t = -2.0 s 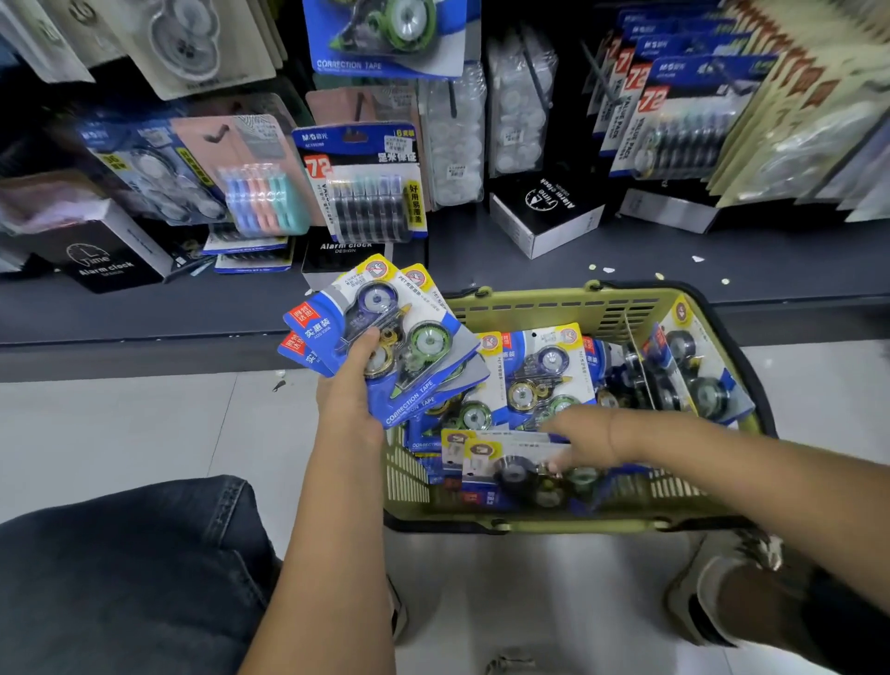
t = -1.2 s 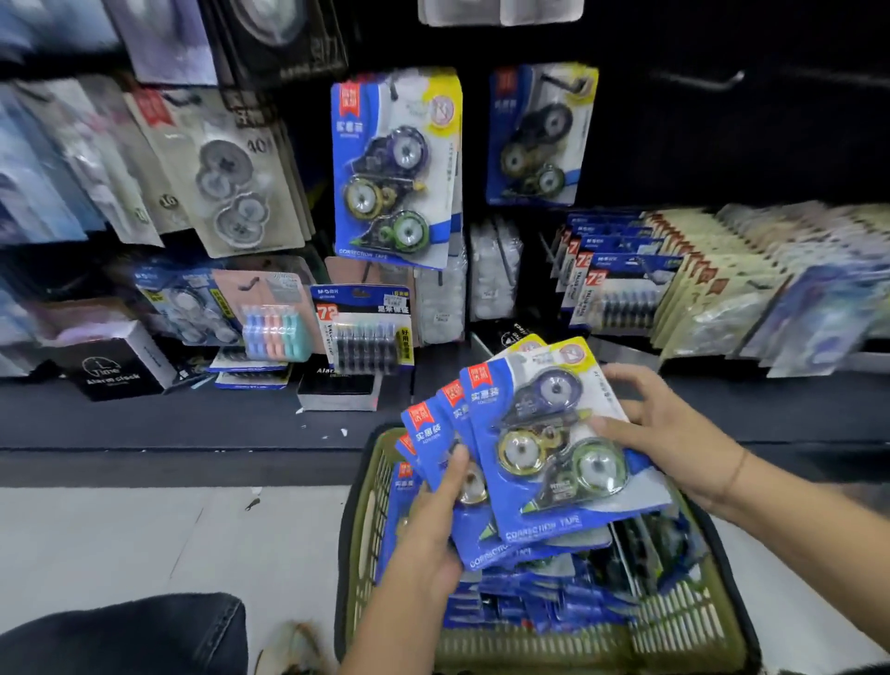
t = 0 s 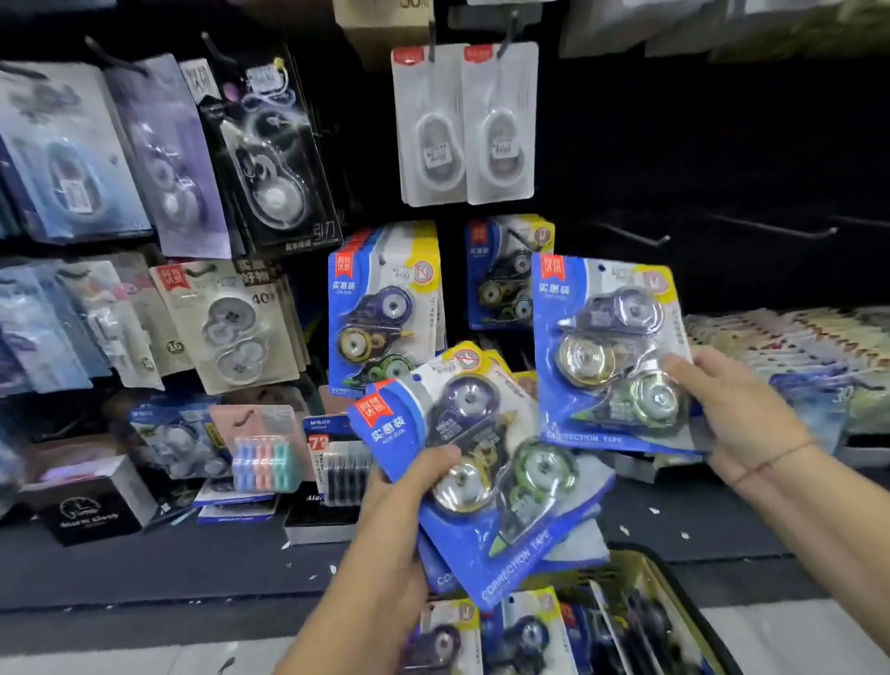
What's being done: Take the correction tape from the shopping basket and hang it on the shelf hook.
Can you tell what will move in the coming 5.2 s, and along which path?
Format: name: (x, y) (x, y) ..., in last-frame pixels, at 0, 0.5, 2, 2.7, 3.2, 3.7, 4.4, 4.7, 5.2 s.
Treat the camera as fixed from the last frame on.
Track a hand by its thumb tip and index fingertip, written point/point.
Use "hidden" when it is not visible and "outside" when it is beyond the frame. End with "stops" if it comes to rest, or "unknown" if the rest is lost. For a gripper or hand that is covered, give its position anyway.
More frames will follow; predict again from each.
blue correction tape pack: (612, 355) (559, 320) (502, 239) (502, 239) (502, 239) hidden hidden hidden hidden
blue correction tape pack: (483, 470) (377, 385) (467, 439) (554, 345) (556, 315) (524, 283) (504, 278) stops
blue correction tape pack: hidden hidden hidden (417, 391) (373, 371) (389, 370) (447, 405) (499, 389) (552, 327)
blue correction tape pack: hidden hidden hidden hidden hidden hidden hidden (428, 429) (376, 379)
blue correction tape pack: hidden hidden (379, 402) (329, 384) (272, 370) (291, 373) (364, 397) (380, 404) (271, 362)
left hand: (473, 479)/(456, 445) (352, 382)/(355, 364) (459, 430)/(427, 397) (420, 414)/(380, 378) (356, 389)/(323, 356) (374, 388)/(343, 352) (454, 430)/(408, 388) (464, 440)/(419, 401) (358, 388)/(314, 358)
right hand: (658, 362)/(650, 374) (597, 314)/(590, 320) (488, 464)/(521, 414) (577, 354)/(580, 348) (577, 308)/(582, 319) (541, 279)/(557, 305) (479, 443)/(493, 423) (518, 435)/(524, 418) (566, 359)/(582, 352)

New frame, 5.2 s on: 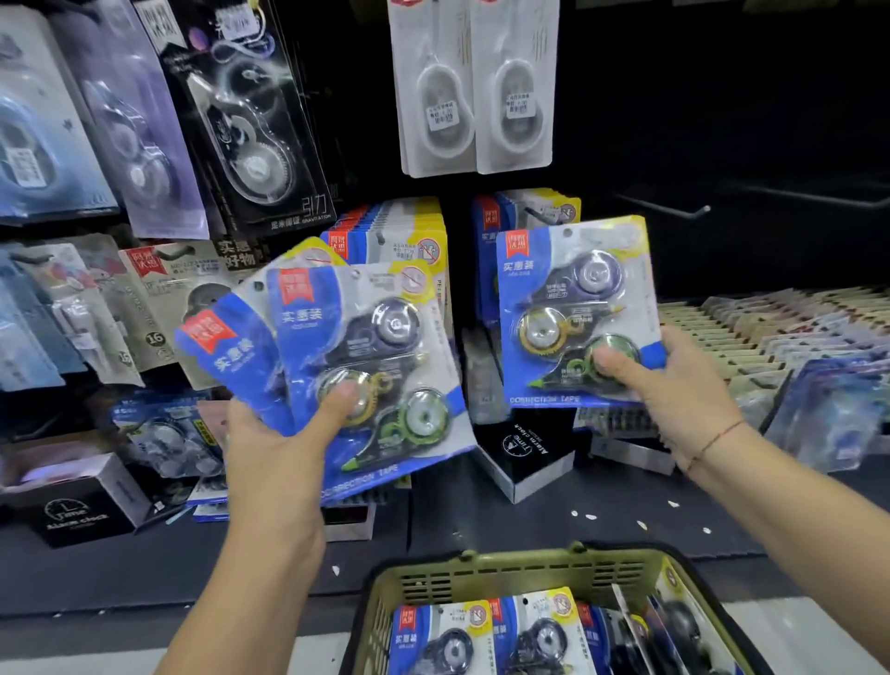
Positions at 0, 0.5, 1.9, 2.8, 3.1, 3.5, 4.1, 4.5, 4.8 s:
blue correction tape pack: (580, 313) (578, 299) (516, 214) (516, 214) (516, 214) hidden hidden hidden hidden
blue correction tape pack: (375, 376) (376, 376) (413, 378) (571, 297) (570, 301) (536, 270) (526, 211) stops
blue correction tape pack: (253, 359) (254, 358) (303, 365) (373, 401) (371, 400) (376, 397) (477, 402) (571, 300) (577, 294)
left hand: (356, 387)/(304, 352) (355, 382)/(307, 353) (399, 396)/(353, 365) (345, 386)/(346, 373) (345, 386)/(346, 376) (353, 383)/(352, 374) (455, 392)/(453, 378) (443, 302)/(408, 248) (443, 306)/(407, 242)
right hand: (593, 350)/(610, 341) (596, 331)/(613, 326) (519, 331)/(516, 362) (590, 293)/(604, 295) (590, 295)/(600, 297) (565, 265)/(574, 282) (529, 405)/(512, 388) (590, 289)/(599, 293) (594, 282)/(602, 289)

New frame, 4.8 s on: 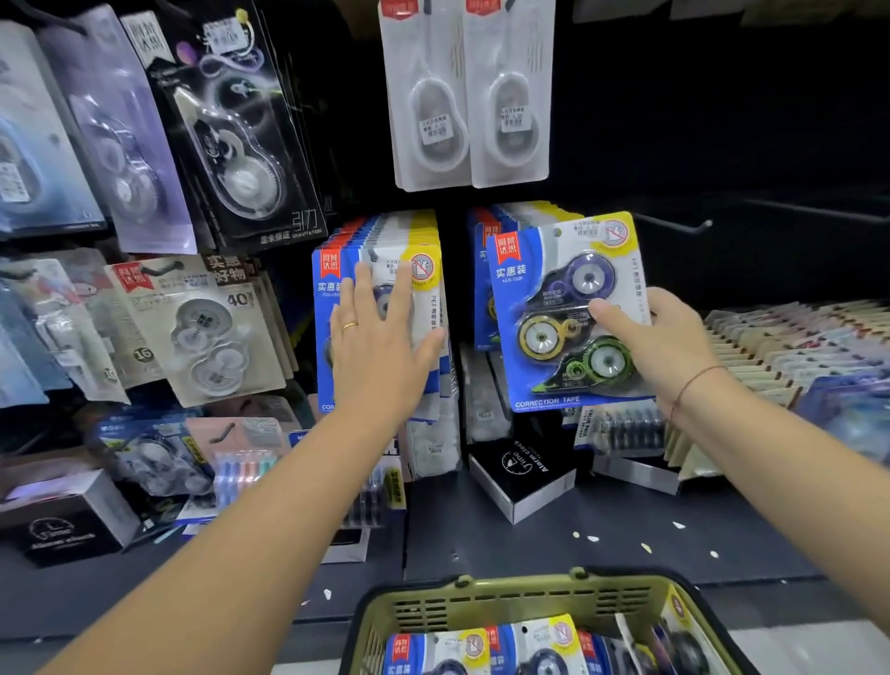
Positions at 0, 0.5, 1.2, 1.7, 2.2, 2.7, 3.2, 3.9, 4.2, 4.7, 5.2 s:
blue correction tape pack: (574, 312) (543, 288) (529, 323) stops
blue correction tape pack: hidden hidden outside outside outside outside (535, 662) outside outside outside outside
blue correction tape pack: hidden hidden hidden hidden hidden hidden hidden hidden hidden (675, 632) outside
left hand: (436, 323)/(400, 257) (437, 324)/(403, 259) outside outside (383, 658)/(345, 632) outside outside/(392, 672) outside outside outside/(446, 672) outside
right hand: (592, 299)/(601, 306) (566, 282)/(598, 287) (530, 634)/(545, 633) outside outside/(474, 670) outside (569, 665)/(567, 666) outside/(681, 663) outside outside/(634, 654) outside/(639, 648)

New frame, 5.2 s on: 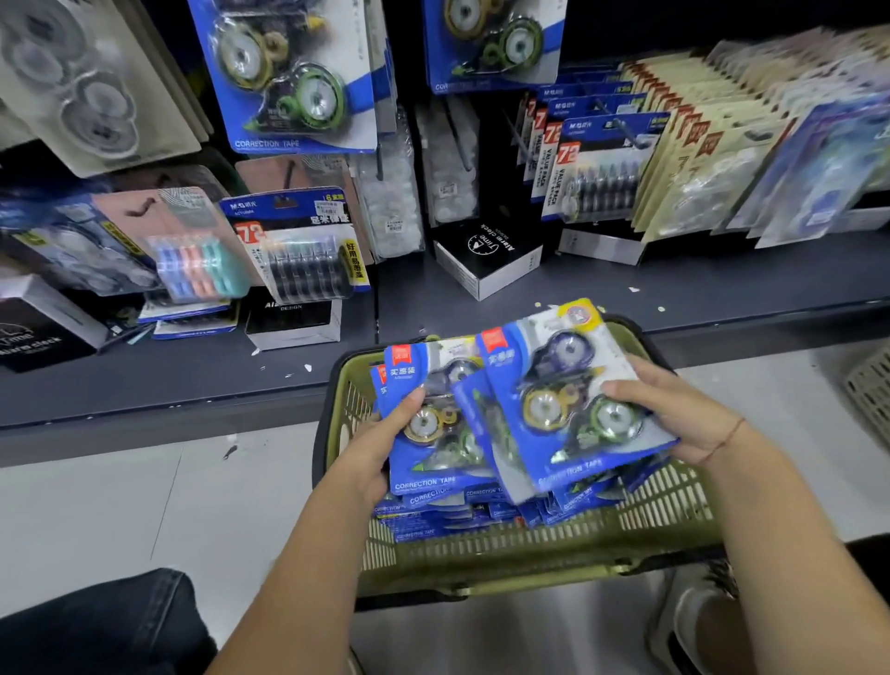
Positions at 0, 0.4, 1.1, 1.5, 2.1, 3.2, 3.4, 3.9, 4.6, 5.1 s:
blue correction tape pack: (381, 401) (375, 358) (359, 240) (148, 40) (24, 21) outside outside outside outside hidden
blue correction tape pack: (434, 418) (467, 510) (407, 310) (224, 72) (93, 30) (201, 51) (155, 13) (159, 11) (237, 43) (307, 25)
blue correction tape pack: (573, 394) (547, 408) (655, 106) outside outside hidden hidden hidden hidden hidden
blue correction tape pack: (494, 438) (516, 482) (503, 262) (379, 17) outside outside outside outside outside outside
left hand: (427, 399)/(429, 404) (477, 454)/(473, 438) (455, 312)/(416, 273) (322, 121)/(279, 98) (217, 84)/(182, 49) (189, 67)/(176, 47) (145, 47)/(118, 23) (151, 46)/(131, 36) (207, 50)/(197, 45) (222, 66)/(221, 65)
right hand: (605, 388)/(583, 363) (571, 392)/(571, 385) (724, 103)/(718, 99) outside outside outside outside (564, 3)/outside (498, 12)/(540, 20) (364, 129)/(408, 97)

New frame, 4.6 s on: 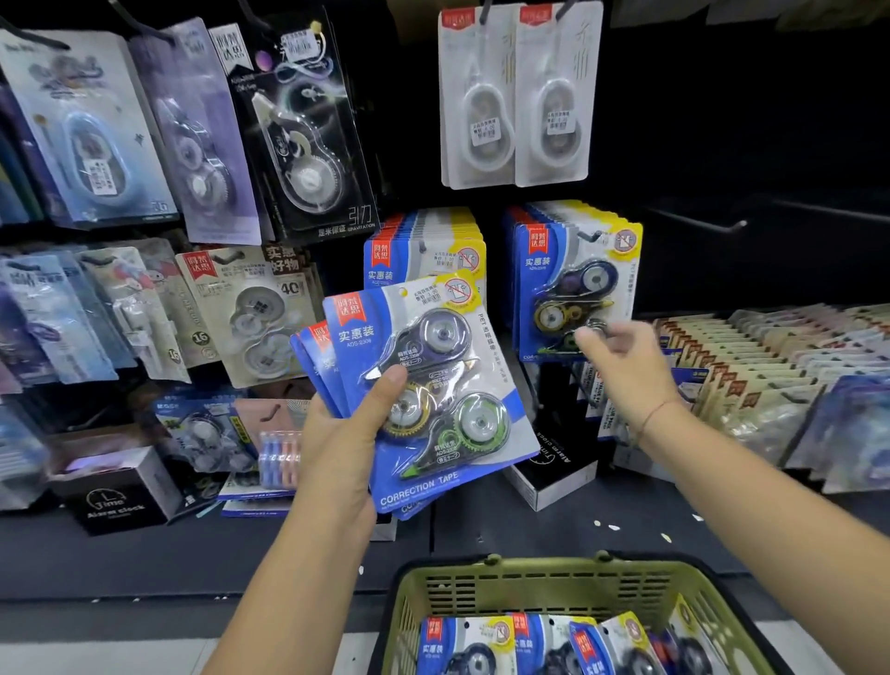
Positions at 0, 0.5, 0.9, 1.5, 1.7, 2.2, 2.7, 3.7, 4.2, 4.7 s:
blue correction tape pack: (306, 362) hidden hidden hidden hidden (347, 377) (414, 407) (415, 406) (506, 395) (612, 309)
blue correction tape pack: (431, 390) (473, 378) (595, 319) (583, 302) (583, 296) (584, 298) (584, 298) hidden hidden hidden
blue correction tape pack: hidden (368, 403) (376, 396) (408, 402) (420, 407) (451, 413) (588, 317) (588, 301) (596, 283) (596, 283)
left hand: (399, 375)/(379, 352) (404, 380)/(390, 363) (351, 367)/(335, 367) (390, 373)/(375, 368) (399, 375)/(386, 369) (439, 386)/(421, 375) (350, 369)/(367, 378) (351, 369)/(367, 378) (432, 354)/(438, 363) (459, 335)/(428, 271)
right hand: (575, 328)/(602, 327) (486, 416)/(516, 391) (611, 330)/(625, 328) (601, 316)/(608, 323) (596, 320)/(619, 335) (474, 415)/(491, 407) (607, 311)/(613, 323) (608, 321)/(625, 340) (541, 381)/(552, 376) (631, 300)/(650, 305)

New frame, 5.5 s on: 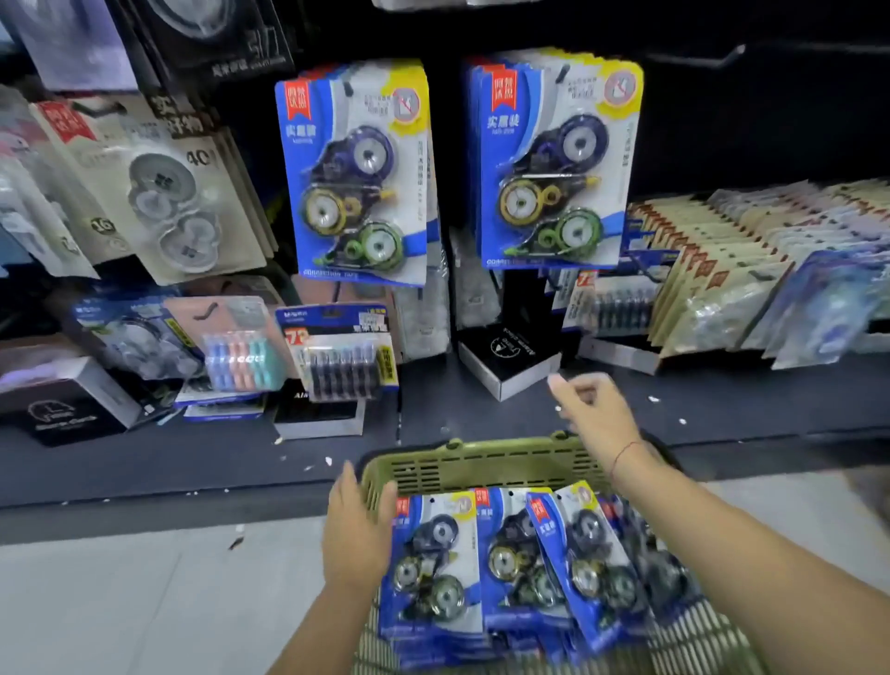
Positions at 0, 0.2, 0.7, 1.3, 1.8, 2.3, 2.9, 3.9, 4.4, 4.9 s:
blue correction tape pack: (587, 564) (578, 569) (582, 556) (514, 562) (493, 578) (531, 559) (532, 528) (524, 553) stops
stack of blue correction tape packs: (431, 564) (431, 564) (431, 564) (431, 564) (431, 564) (431, 564) (431, 564) (422, 552) (437, 542) (447, 508)
left hand: (387, 484)/(344, 465) (371, 523)/(347, 515) (371, 517)/(354, 523) (373, 517)/(355, 524) (372, 518)/(355, 527) (369, 519)/(352, 525) (374, 518)/(356, 529) (373, 516)/(360, 527) (375, 514)/(359, 519) (422, 492)/(421, 485)
right hand: (546, 385)/(560, 398) (527, 497)/(549, 487) (556, 539)/(605, 540) (529, 550)/(584, 534) (512, 588)/(513, 588) (530, 568)/(522, 584) (543, 524)/(546, 553) (418, 552)/(467, 537) (431, 558)/(452, 533) (498, 480)/(483, 481)

